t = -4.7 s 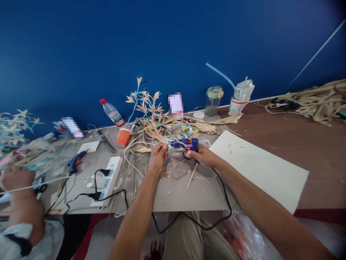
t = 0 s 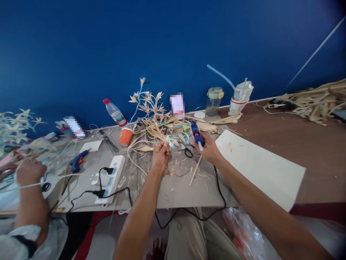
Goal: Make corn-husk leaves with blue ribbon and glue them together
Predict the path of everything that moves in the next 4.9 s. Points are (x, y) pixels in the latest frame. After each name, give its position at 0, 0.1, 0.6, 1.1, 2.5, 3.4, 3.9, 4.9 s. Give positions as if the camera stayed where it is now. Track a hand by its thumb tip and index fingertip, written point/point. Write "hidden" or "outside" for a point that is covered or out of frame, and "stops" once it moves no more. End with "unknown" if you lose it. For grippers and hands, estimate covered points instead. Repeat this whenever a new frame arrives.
blue hot glue gun: (197, 135) (196, 135) (228, 143) (232, 153) (236, 155) stops
small corn-husk leaf: (165, 142) (165, 142) (164, 144) (165, 144) (172, 142) (173, 143) stops
left hand: (168, 143)/(167, 145) (168, 143)/(167, 145) (168, 146)/(166, 145) (169, 146)/(168, 145) (173, 146)/(174, 146) (173, 147)/(175, 146) (173, 146)/(173, 146) (174, 145)/(172, 150)
right hand: (192, 142)/(195, 139) (192, 141)/(195, 138) (228, 150)/(230, 143) (235, 160)/(237, 156) (171, 145)/(173, 144) (173, 145)/(175, 144) (173, 146)/(173, 143) (176, 147)/(174, 147)

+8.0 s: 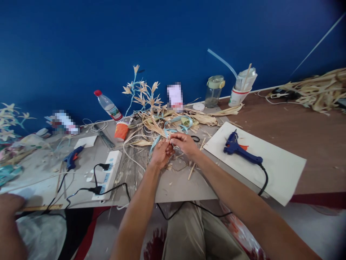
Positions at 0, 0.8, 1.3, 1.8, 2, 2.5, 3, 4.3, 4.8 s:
light blue ribbon: (167, 134) (167, 133) (167, 134) (167, 134) (167, 134) (168, 133) (168, 133) (172, 138) (172, 139)
small corn-husk leaf: (169, 139) (172, 138) (172, 138) (171, 136) (169, 138) (173, 137) (174, 137) (159, 133) (154, 133)
left hand: (171, 139)/(169, 144) (173, 140)/(174, 141) (172, 141)/(172, 140) (171, 140)/(170, 141) (172, 140)/(171, 141) (174, 142)/(172, 139) (173, 142)/(172, 142) (162, 138)/(160, 139) (158, 136)/(156, 138)
right hand: (171, 141)/(169, 139) (174, 138)/(174, 140) (174, 137)/(174, 140) (174, 136)/(171, 136) (177, 132)/(174, 133) (177, 134)/(178, 138) (176, 136)/(178, 139) (193, 128)/(189, 126) (179, 133)/(181, 140)

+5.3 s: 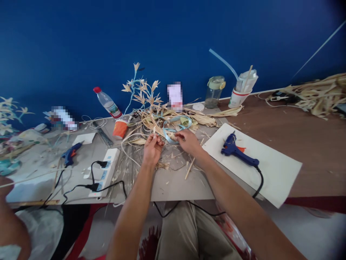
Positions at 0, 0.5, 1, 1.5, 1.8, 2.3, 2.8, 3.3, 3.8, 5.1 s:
small corn-husk leaf: (155, 131) (155, 131) (150, 131) (150, 131) (151, 131) (152, 131) (161, 135) (165, 137) (165, 136) (168, 136)
left hand: (158, 136)/(156, 137) (158, 136)/(157, 137) (156, 136)/(154, 136) (155, 135)/(153, 136) (155, 136)/(154, 136) (156, 136)/(155, 136) (162, 137)/(162, 137) (166, 140)/(168, 139) (166, 139)/(167, 139) (166, 138)/(168, 136)
right hand: (176, 138)/(173, 137) (186, 131)/(182, 130) (176, 141)/(171, 140) (168, 149)/(163, 149) (169, 149)/(164, 147) (170, 146)/(165, 143) (172, 139)/(171, 143) (173, 138)/(171, 138) (171, 139)/(170, 140) (176, 136)/(174, 138)

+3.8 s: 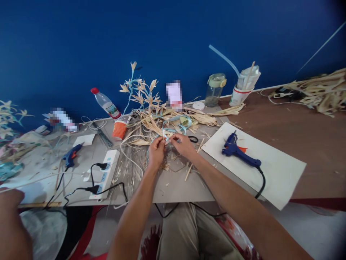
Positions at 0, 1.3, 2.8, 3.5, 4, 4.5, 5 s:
black-handled scissors: (191, 140) (191, 140) (191, 140) (191, 140) (191, 140) (169, 144) (165, 148)
right hand: (170, 140)/(169, 142) (175, 137)/(174, 139) (175, 138)/(175, 141) (192, 139)/(190, 139) (193, 133)/(191, 134) (175, 139)/(175, 141) (169, 151)/(165, 139)

